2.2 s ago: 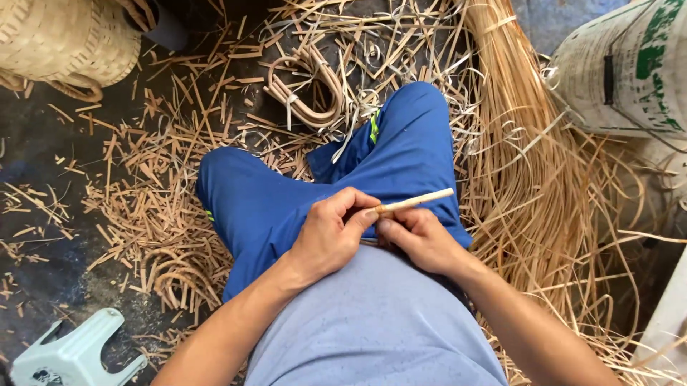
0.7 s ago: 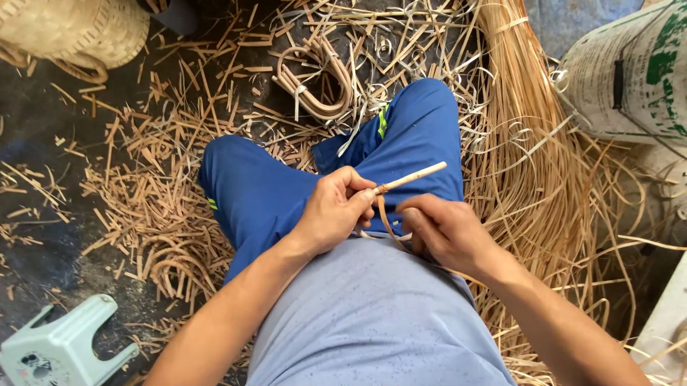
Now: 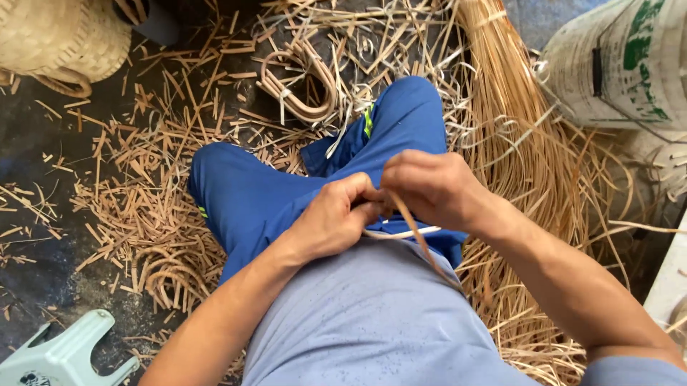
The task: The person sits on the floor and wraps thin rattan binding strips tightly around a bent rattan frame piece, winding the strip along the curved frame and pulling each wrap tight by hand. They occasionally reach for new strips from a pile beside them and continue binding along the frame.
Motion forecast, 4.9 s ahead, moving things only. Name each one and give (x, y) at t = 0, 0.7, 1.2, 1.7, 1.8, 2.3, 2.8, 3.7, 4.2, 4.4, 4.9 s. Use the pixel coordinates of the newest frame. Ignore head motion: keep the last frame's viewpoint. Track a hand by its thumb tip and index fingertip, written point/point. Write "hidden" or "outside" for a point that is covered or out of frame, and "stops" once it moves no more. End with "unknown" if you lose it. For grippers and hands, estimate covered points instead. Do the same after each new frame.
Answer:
U-shaped rattan frame piece: (376, 206) (395, 223) (383, 207) (374, 205) (374, 204) (360, 210) (368, 222) (385, 213) (382, 211) (381, 213) (393, 223)
thin rattan binding strip: (420, 240) (446, 213) (462, 189) (398, 248) (398, 249) (405, 276) (419, 256) (468, 198) (470, 199) (446, 187) (424, 216)
left hand: (382, 211)/(380, 210) (391, 224)/(387, 221) (374, 208)/(376, 210) (365, 204)/(368, 204) (366, 204)/(368, 205) (369, 207)/(370, 207) (382, 227)/(380, 228) (378, 217)/(384, 211) (373, 214)/(375, 213) (371, 211)/(374, 210) (385, 226)/(388, 225)
right hand: (388, 197)/(387, 189) (383, 208)/(399, 224) (502, 155)/(504, 155) (405, 250)/(390, 238) (406, 250)/(390, 235) (377, 245)/(362, 224) (388, 225)/(380, 212) (497, 191)/(502, 208) (416, 236)/(404, 218) (391, 251)/(376, 235) (386, 197)/(391, 198)

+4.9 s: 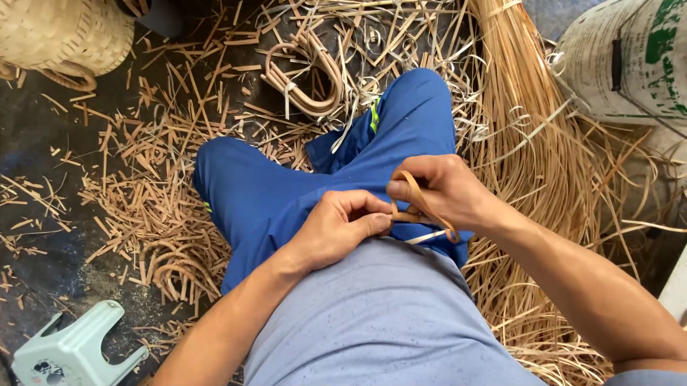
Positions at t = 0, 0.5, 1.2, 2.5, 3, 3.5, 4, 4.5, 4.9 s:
U-shaped rattan frame piece: (397, 217) (397, 213) (392, 209) (395, 208) (405, 213) (397, 202) (393, 211) (403, 205) (399, 204)
thin rattan binding strip: (429, 210) (455, 204) (396, 209) (403, 207) (437, 217) (442, 194) (508, 178) (473, 192) (472, 179)
left hand: (389, 220)/(392, 219) (385, 218)/(394, 211) (386, 208)/(391, 205) (390, 211)/(395, 205) (395, 221)/(388, 213) (387, 208)/(394, 202) (390, 210)/(395, 206) (398, 214)/(396, 198) (391, 208)/(397, 200)
right hand: (390, 190)/(396, 192) (399, 192)/(408, 205) (413, 229)/(403, 212) (427, 229)/(415, 212) (392, 189)/(399, 201) (530, 150)/(541, 150) (404, 240)/(387, 226) (396, 187)/(402, 197) (507, 176)/(489, 191)

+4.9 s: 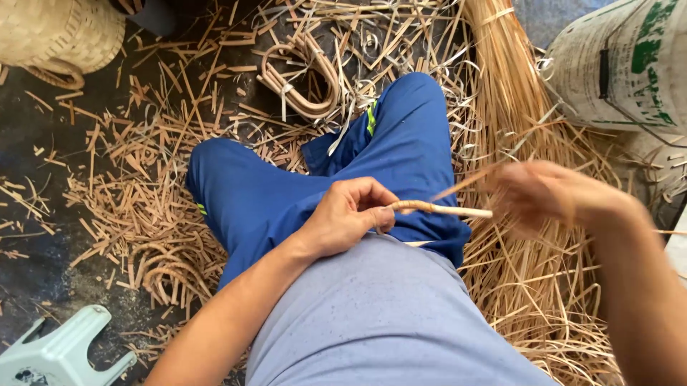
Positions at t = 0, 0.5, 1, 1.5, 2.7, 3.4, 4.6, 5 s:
U-shaped rattan frame piece: (397, 205) (398, 202) (363, 186) (372, 193) (365, 189) (387, 194) (373, 174) (371, 181)
thin rattan binding strip: (468, 180) (413, 197) (416, 257) (443, 255) (511, 170) (446, 188) (391, 218) (381, 248)
left hand: (390, 209)/(396, 200) (390, 207)/(392, 203) (356, 193)/(360, 185) (375, 188)/(381, 189) (367, 179)/(375, 178) (371, 196)/(379, 186) (364, 178)/(371, 170) (375, 189)/(381, 185)
right hand: (501, 177)/(483, 193) (419, 228)/(407, 208) (369, 214)/(368, 199) (384, 194)/(386, 182) (390, 205)/(381, 192) (397, 169)/(396, 184) (406, 238)/(401, 237) (394, 207)/(381, 194)

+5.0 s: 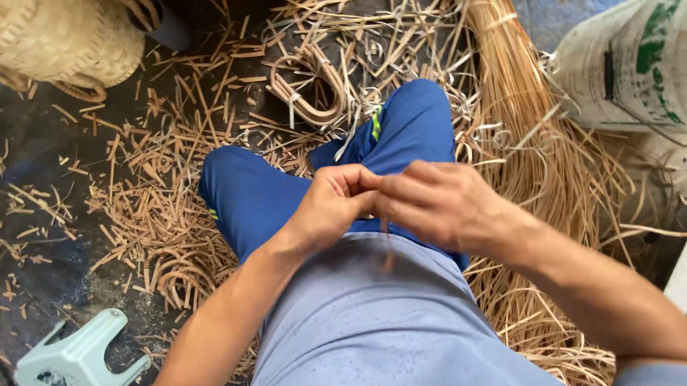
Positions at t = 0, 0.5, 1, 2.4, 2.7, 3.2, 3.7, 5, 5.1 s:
U-shaped rattan frame piece: (376, 184) (392, 197) (362, 169) (347, 164) (335, 162) (337, 174) (346, 171) (301, 148) (329, 159)
thin rattan binding strip: (386, 249) (366, 192) (383, 136) (430, 162) (405, 197) (465, 200) (370, 201) (421, 191) (422, 195)
left hand: (380, 192)/(386, 189) (377, 202)/(383, 187) (354, 176)/(356, 168) (337, 171)/(340, 168) (326, 170)/(328, 166) (329, 182)/(330, 176) (339, 190)/(343, 177) (315, 187)/(312, 179) (332, 188)/(328, 180)
right hand: (397, 209)/(384, 196) (377, 174)/(384, 186) (358, 215)/(366, 179) (400, 222)/(378, 194) (452, 202)/(452, 196) (539, 148)/(610, 124) (381, 207)/(386, 183) (460, 198)/(476, 187) (459, 207)/(478, 170)

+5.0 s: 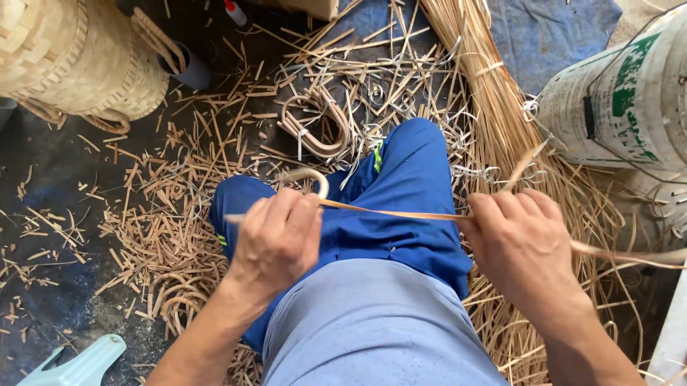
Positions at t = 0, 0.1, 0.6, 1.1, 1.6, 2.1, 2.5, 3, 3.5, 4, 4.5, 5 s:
U-shaped rattan frame piece: (306, 174) (332, 184) (377, 204) (378, 195) (342, 141) (383, 200) (355, 151) (337, 134) (351, 161) (348, 160) (364, 190) (309, 132)
thin rattan binding strip: (419, 216) (419, 220) (420, 170) (383, 215) (353, 193) (385, 165) (392, 200) (367, 187) (359, 147) (369, 186) (376, 205) (406, 186)
left hand: (318, 210)/(316, 202) (334, 211)/(331, 203) (373, 215)/(366, 201) (371, 203)/(373, 194) (319, 150)/(322, 143) (367, 198)/(371, 194) (346, 159)/(351, 151) (313, 143)/(320, 134) (336, 162)/(341, 157) (322, 163)/(331, 157) (352, 192)/(357, 184) (292, 137)/(296, 127)
right hand: (456, 223)/(471, 212) (455, 232)/(473, 197) (401, 236)/(392, 232) (395, 231)/(384, 229) (373, 240)/(373, 228) (401, 129)/(404, 137) (409, 245)/(411, 234) (386, 212)/(381, 204) (401, 144)/(395, 142) (383, 206)/(379, 202) (412, 213)/(398, 208) (429, 210)/(459, 167)

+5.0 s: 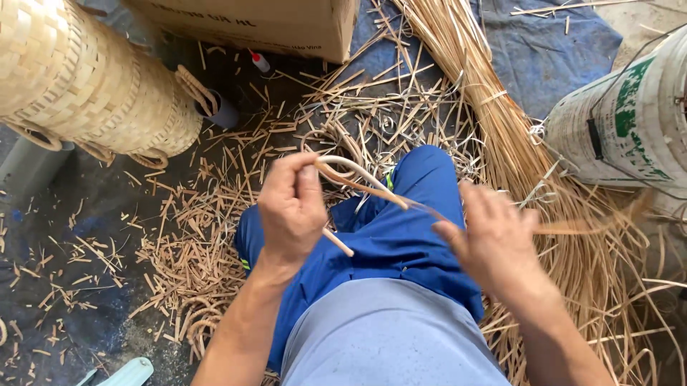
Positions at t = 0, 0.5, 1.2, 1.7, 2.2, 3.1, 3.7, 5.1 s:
U-shaped rattan frame piece: (326, 160) (365, 182) (368, 184) (382, 206) (400, 175) (397, 228) (368, 214) (353, 211)
thin rattan binding strip: (413, 206) (372, 215) (376, 206) (388, 186) (416, 204) (410, 213) (388, 240) (405, 248)
left hand: (312, 165)/(316, 156) (353, 187)/(356, 180) (354, 186)/(359, 179) (362, 200)/(371, 198) (389, 189)/(395, 174) (391, 232)/(392, 220) (362, 220)/(365, 211) (341, 218)/(350, 208)
right hand: (437, 230)/(463, 189) (378, 234)/(367, 232) (393, 233)/(391, 224) (395, 180)/(386, 176) (424, 229)/(425, 220) (423, 206)/(417, 194) (393, 230)/(386, 221) (363, 216)/(367, 232)

